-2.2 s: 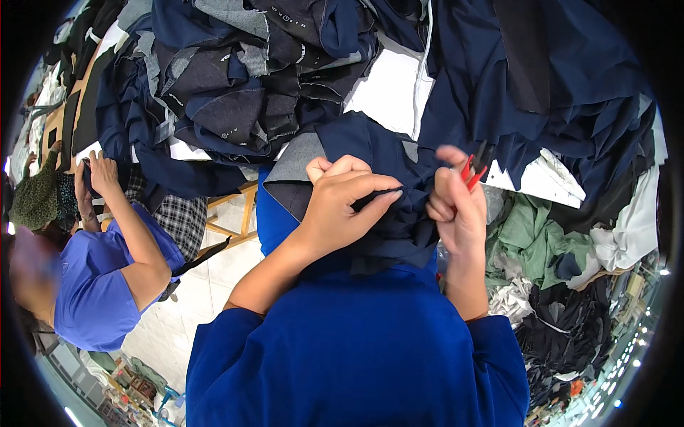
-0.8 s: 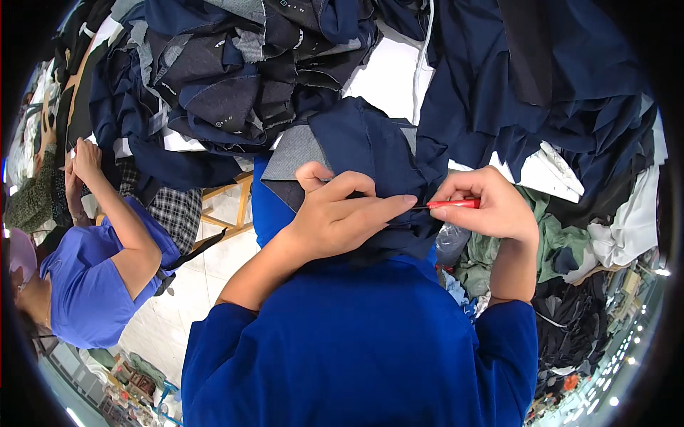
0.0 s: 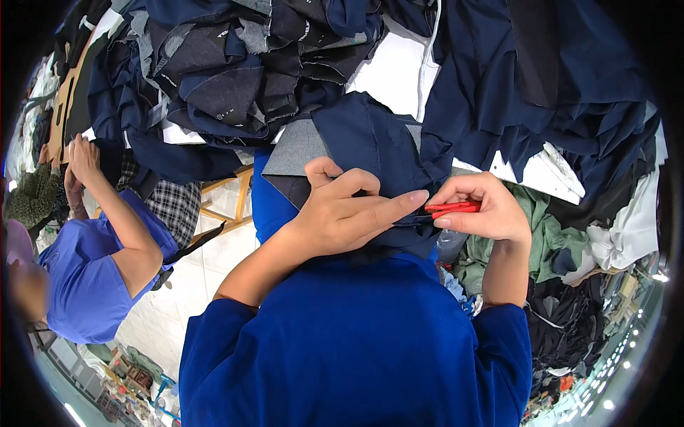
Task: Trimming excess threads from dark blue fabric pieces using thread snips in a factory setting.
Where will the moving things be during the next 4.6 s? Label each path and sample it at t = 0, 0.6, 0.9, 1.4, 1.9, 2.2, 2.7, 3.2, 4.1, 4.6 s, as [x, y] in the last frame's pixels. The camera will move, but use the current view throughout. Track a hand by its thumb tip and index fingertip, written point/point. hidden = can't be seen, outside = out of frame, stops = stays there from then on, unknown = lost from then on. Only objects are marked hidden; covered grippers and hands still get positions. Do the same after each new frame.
red-handled thread snips: [447, 209] [451, 196] [443, 194] [469, 178] [478, 214] [437, 187] [437, 183] [436, 186] [431, 184] [430, 182]
dark blue garment: [379, 171] [382, 171] [390, 184] [401, 190] [404, 189] [391, 194] [386, 197] stops
left hand: [389, 216]/[411, 194] [389, 215]/[414, 189] [395, 202]/[403, 164] [403, 172]/[400, 166] [400, 151]/[378, 151] [395, 156]/[375, 159] stops
right hand: [441, 225]/[435, 213] [440, 227]/[435, 187] [416, 207]/[421, 203] [440, 187]/[434, 180] [450, 218]/[490, 186] [430, 197]/[434, 150] [434, 185]/[432, 141] [429, 188]/[431, 143] [422, 188]/[444, 130] [424, 187]/[443, 130]

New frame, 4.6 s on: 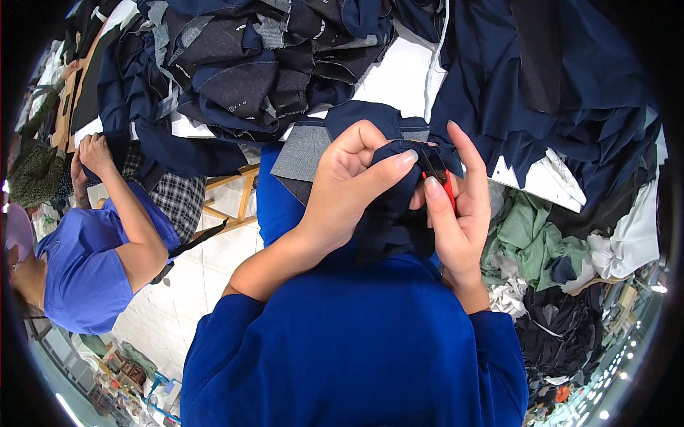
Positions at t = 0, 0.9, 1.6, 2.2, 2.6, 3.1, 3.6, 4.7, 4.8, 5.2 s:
red-handled thread snips: [437, 179] [428, 181] [445, 186] [472, 175] [452, 171] [452, 203] [450, 204] [439, 205] stops
dark blue garment: [393, 197] [393, 197] [400, 200] [396, 185] [402, 212] [404, 200] [402, 202] [389, 200] stops
right hand: [432, 183]/[451, 130] [438, 182]/[442, 127] [436, 202]/[430, 158] [445, 173]/[442, 170] [427, 170]/[424, 160] [429, 199]/[452, 164] [426, 200]/[447, 165] [418, 204]/[430, 169] stops

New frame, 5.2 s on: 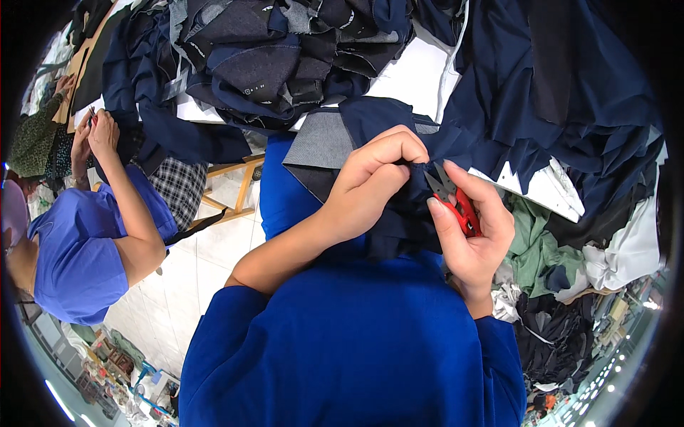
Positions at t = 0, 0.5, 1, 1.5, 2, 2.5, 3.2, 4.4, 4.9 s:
dark blue garment: [407, 197] [409, 195] [407, 198] [403, 200] [407, 201] [404, 204] [414, 210] [407, 202] [407, 206]
left hand: [403, 174]/[418, 176] [403, 174]/[420, 178] [402, 173]/[418, 181] [400, 177]/[408, 194] [402, 175]/[414, 193] [398, 171]/[412, 188] [406, 182]/[415, 195] [397, 171]/[416, 178] [403, 173]/[421, 180]
right hand: [433, 203]/[449, 167] [445, 197]/[463, 166] [434, 206]/[449, 171] [430, 210]/[441, 178] [440, 200]/[443, 171] [432, 211]/[445, 177] [446, 202]/[462, 172] [437, 200]/[454, 166] [438, 197]/[457, 165]

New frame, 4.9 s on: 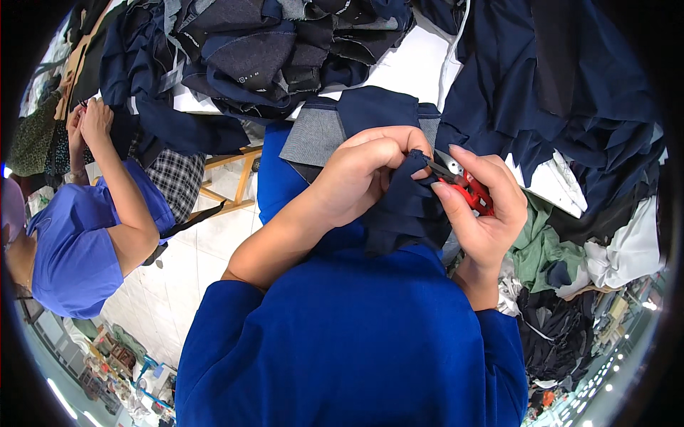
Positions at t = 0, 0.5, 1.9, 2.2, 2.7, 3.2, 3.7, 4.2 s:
red-handled thread snips: [464, 188] [469, 187] [467, 196] [473, 177] [455, 185] [457, 182] [489, 178] [493, 175]
left hand: [402, 160]/[421, 167] [405, 163]/[422, 172] [406, 158]/[423, 166] [410, 160]/[416, 167] [409, 154]/[422, 147] [410, 154]/[423, 146] [417, 166]/[433, 169] [417, 162]/[430, 165]
right hand: [439, 185]/[458, 151] [447, 183]/[465, 151] [441, 193]/[460, 159] [446, 179]/[470, 148] [438, 185]/[458, 148] [438, 178]/[455, 141] [459, 180]/[476, 135] [449, 163]/[457, 139]

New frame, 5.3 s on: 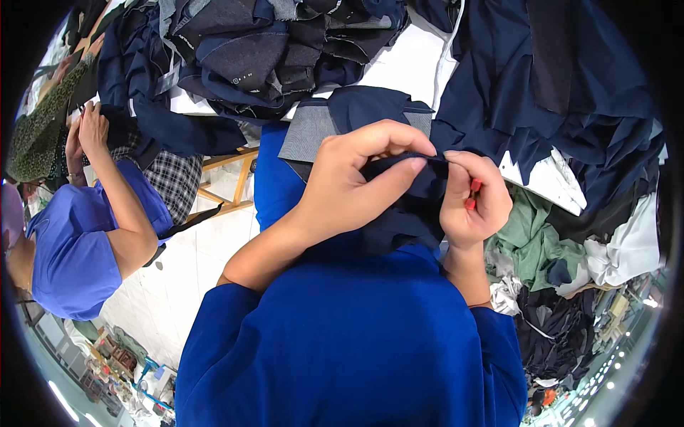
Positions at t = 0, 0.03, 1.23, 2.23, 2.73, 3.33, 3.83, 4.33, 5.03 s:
red-handled thread snips: [473, 192] [471, 192] [450, 169] [453, 172] [453, 174] [471, 190] [485, 197] [492, 182] [472, 198]
dark blue garment: [416, 192] [417, 192] [415, 188] [420, 193] [418, 197] [417, 200] [417, 207] [418, 199] [419, 198]
left hand: [415, 167]/[425, 153] [413, 166]/[425, 153] [414, 153]/[408, 102] [411, 151]/[412, 108] [410, 157]/[413, 115] [425, 172]/[424, 121] [433, 185]/[440, 172] [435, 173]/[442, 161] [423, 166]/[430, 152]
right hand: [446, 160]/[452, 154] [445, 161]/[451, 155] [450, 180]/[455, 168] [455, 183]/[459, 174] [454, 185]/[457, 175] [447, 191]/[470, 148] [457, 167]/[466, 152] [453, 162]/[455, 155] [448, 200]/[471, 171]

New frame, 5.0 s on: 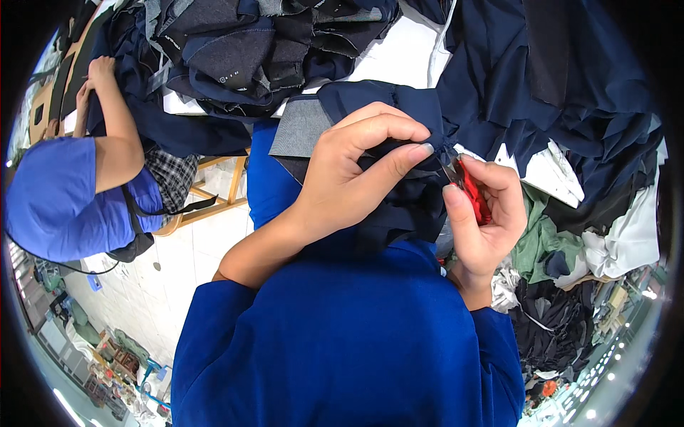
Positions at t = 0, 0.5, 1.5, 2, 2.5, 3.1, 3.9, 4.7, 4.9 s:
red-handled thread snips: [467, 188] [462, 194] [453, 206] [452, 205] [473, 198] [461, 191] [511, 168] [587, 222] [596, 222]
dark blue garment: [411, 189] [409, 199] [397, 212] [395, 212] [397, 211] [395, 216] [372, 192] [343, 160] [370, 140]
left hand: [415, 156]/[422, 141] [412, 164]/[416, 150] [400, 178]/[409, 168] [398, 177]/[407, 167] [401, 183]/[408, 173] [406, 188]/[406, 174] [262, 134]/[276, 125] [150, 120]/[150, 107] [204, 108]/[199, 96]

